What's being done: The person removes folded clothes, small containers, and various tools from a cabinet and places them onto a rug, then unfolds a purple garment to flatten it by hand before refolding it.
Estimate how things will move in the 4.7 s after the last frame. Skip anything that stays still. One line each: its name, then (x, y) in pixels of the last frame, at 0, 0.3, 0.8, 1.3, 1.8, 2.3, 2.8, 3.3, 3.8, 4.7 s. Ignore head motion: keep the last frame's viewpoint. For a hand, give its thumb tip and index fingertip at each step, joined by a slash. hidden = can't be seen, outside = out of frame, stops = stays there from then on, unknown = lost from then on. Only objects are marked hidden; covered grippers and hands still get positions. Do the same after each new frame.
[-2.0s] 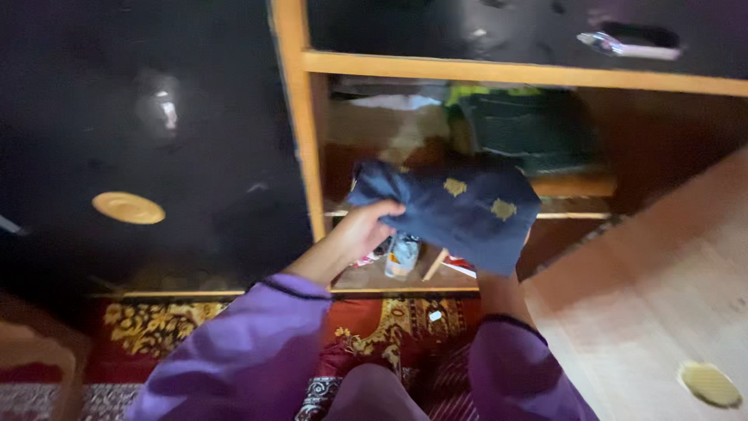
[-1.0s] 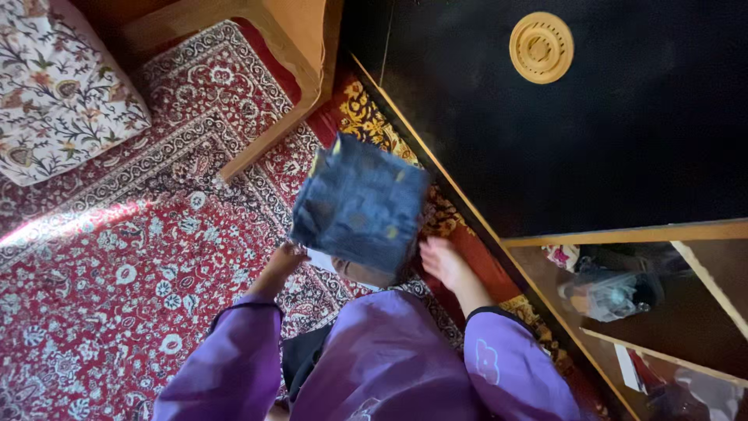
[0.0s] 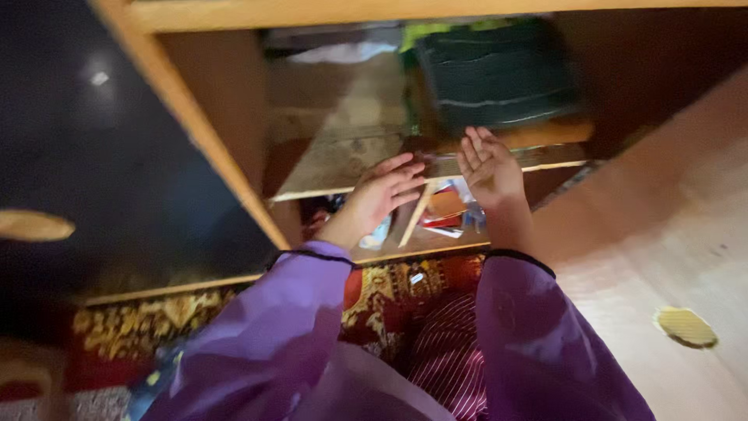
dark striped folded cloth: (497, 76) (497, 76) (482, 84) (492, 103) (426, 190) (179, 383) outside (152, 407) stops
gray folded cloth: hidden hidden hidden (475, 102) (475, 102) (475, 102) (475, 102) (475, 102) (475, 102) (451, 85)
left hand: (401, 173)/(409, 157) (443, 127)/(440, 141) (443, 121)/(444, 126) (432, 129)/(433, 126) (371, 207)/(376, 204) outside/(148, 410) outside (172, 415)/(170, 390) (382, 228)/(375, 193) (412, 119)/(402, 117)
right hand: (485, 145)/(485, 134) (524, 147)/(511, 140) (492, 109)/(493, 116) (529, 143)/(519, 132) (485, 214)/(476, 201) (252, 330)/(223, 330) (218, 383)/(209, 367) (280, 304)/(272, 299) (480, 168)/(477, 158) (500, 121)/(467, 118)

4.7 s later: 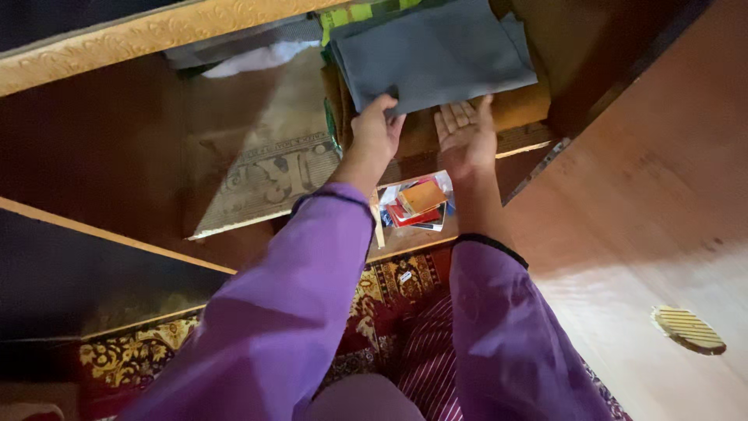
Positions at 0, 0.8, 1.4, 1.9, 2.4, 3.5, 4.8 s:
gray folded cloth: (432, 56) (395, 160) hidden outside outside stops
mustard brown folded cloth: (508, 108) (508, 108) hidden hidden hidden (474, 117) (445, 177)
left hand: (391, 100)/(381, 97) (345, 179)/(353, 168) outside/(112, 379) outside outside (404, 169)/(403, 171) (358, 208)/(364, 204)
right hand: (498, 98)/(461, 94) (475, 169)/(467, 148) (292, 301)/(258, 266) (166, 403)/(152, 395) (242, 320)/(237, 313) (502, 174)/(503, 184) (578, 217)/(548, 201)

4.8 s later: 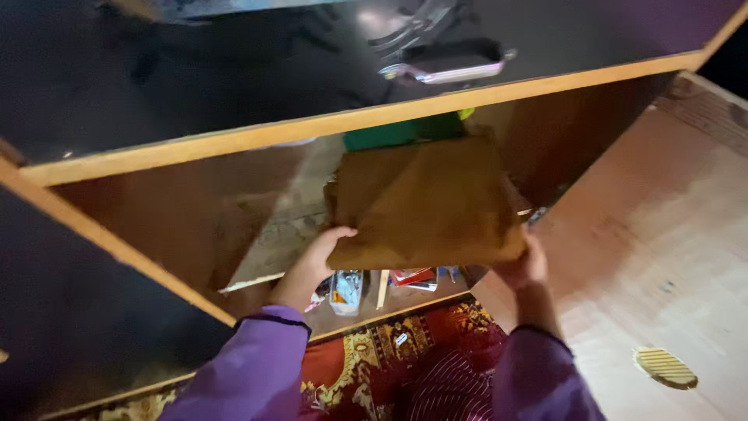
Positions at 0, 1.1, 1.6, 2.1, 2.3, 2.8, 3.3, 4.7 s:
mustard brown folded cloth: (423, 205) outside outside outside stops
green folded cloth: (403, 131) (403, 131) (403, 131) (403, 131) (403, 131) (396, 178) (403, 197) outside
left hand: (354, 230)/(357, 228) outside outside outside/(169, 404) (270, 347)/(271, 310) (362, 237)/(367, 240) (373, 228)/(371, 221) outside
right hand: (530, 227)/(506, 220) (245, 405)/(216, 392) outside (242, 361)/(229, 356) (344, 271)/(335, 261) (419, 255)/(414, 226) (420, 266)/(428, 237) outside

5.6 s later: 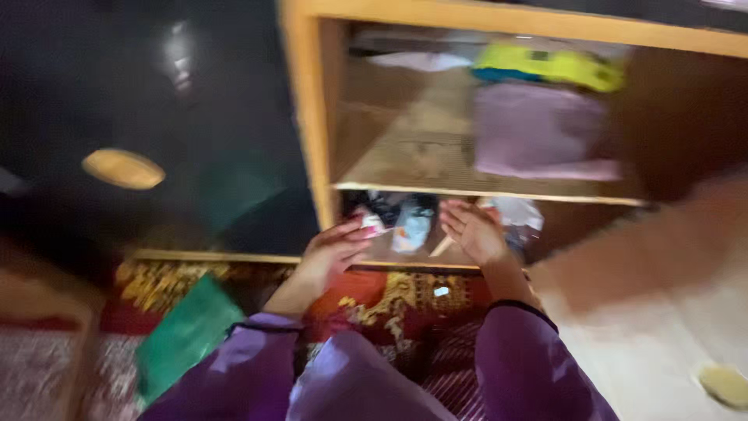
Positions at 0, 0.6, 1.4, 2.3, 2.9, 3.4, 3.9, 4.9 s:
lilac folded cloth: (541, 132) (543, 150) (522, 196) (346, 293) (120, 342) (158, 297) stops
clear plastic container of small items: (413, 226) (413, 226) (413, 226) (413, 226) (413, 226) (413, 226) (413, 226) (400, 178)
left hand: (354, 246)/(360, 226) (489, 172)/(484, 175) (438, 168)/(445, 186) (274, 319)/(281, 301) (60, 418)/(43, 412) (120, 368)/(117, 364) (242, 270)/(241, 263) (369, 212)/(355, 208)
right hand: (463, 210)/(452, 205) (579, 211)/(560, 199) (565, 228)/(550, 220) (408, 264)/(397, 265) (196, 304)/(193, 292) (247, 310)/(246, 307) (350, 257)/(350, 253) (383, 221)/(386, 219)

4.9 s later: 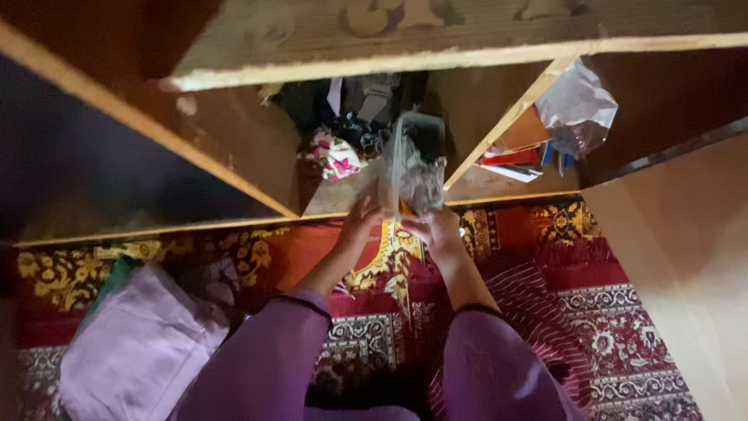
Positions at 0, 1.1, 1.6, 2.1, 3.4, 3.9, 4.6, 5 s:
clear plastic container of small items: (415, 166) outside outside outside stops
bunch of floral and black scrunchies: (341, 149) (341, 149) (341, 149) (341, 149) (363, 153) (368, 179) (298, 287) (182, 405)
left hand: (382, 210)/(364, 197) outside outside outside (369, 192)/(361, 179) (368, 204)/(368, 197) (264, 366)/(255, 349) outside
right hand: (405, 221)/(410, 213) outside outside outside (377, 185)/(374, 170) (396, 183)/(395, 167) (277, 353)/(285, 315) outside

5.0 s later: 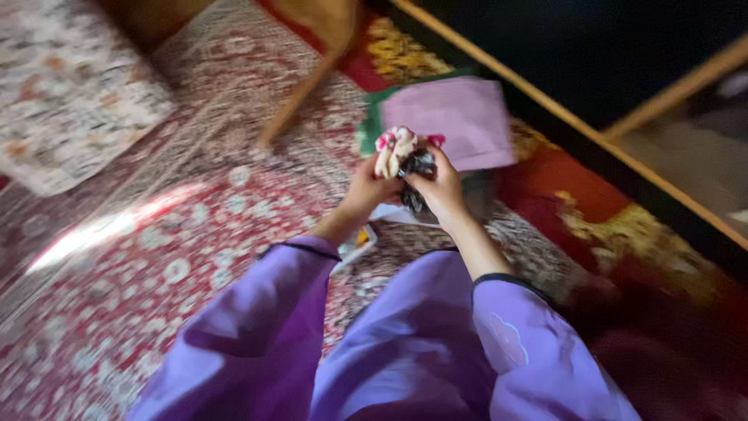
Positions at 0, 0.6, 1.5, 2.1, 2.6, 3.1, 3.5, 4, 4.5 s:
bunch of floral and black scrunchies: (404, 160) (314, 207) hidden hidden hidden hidden hidden (329, 207) (329, 207)
stack of red and blue booklets: hidden hidden hidden outside outside outside (729, 289) (577, 226) (388, 214)
left hand: (397, 184)/(398, 162) (303, 214)/(291, 195) (741, 295)/outside outside outside outside (715, 256)/(696, 243) (585, 205)/(578, 165) (346, 200)/(348, 195)
right hand: (406, 173)/(418, 146) (347, 213)/(345, 204) outside outside outside outside outside/(738, 347) (641, 288)/(622, 275) (433, 236)/(424, 233)

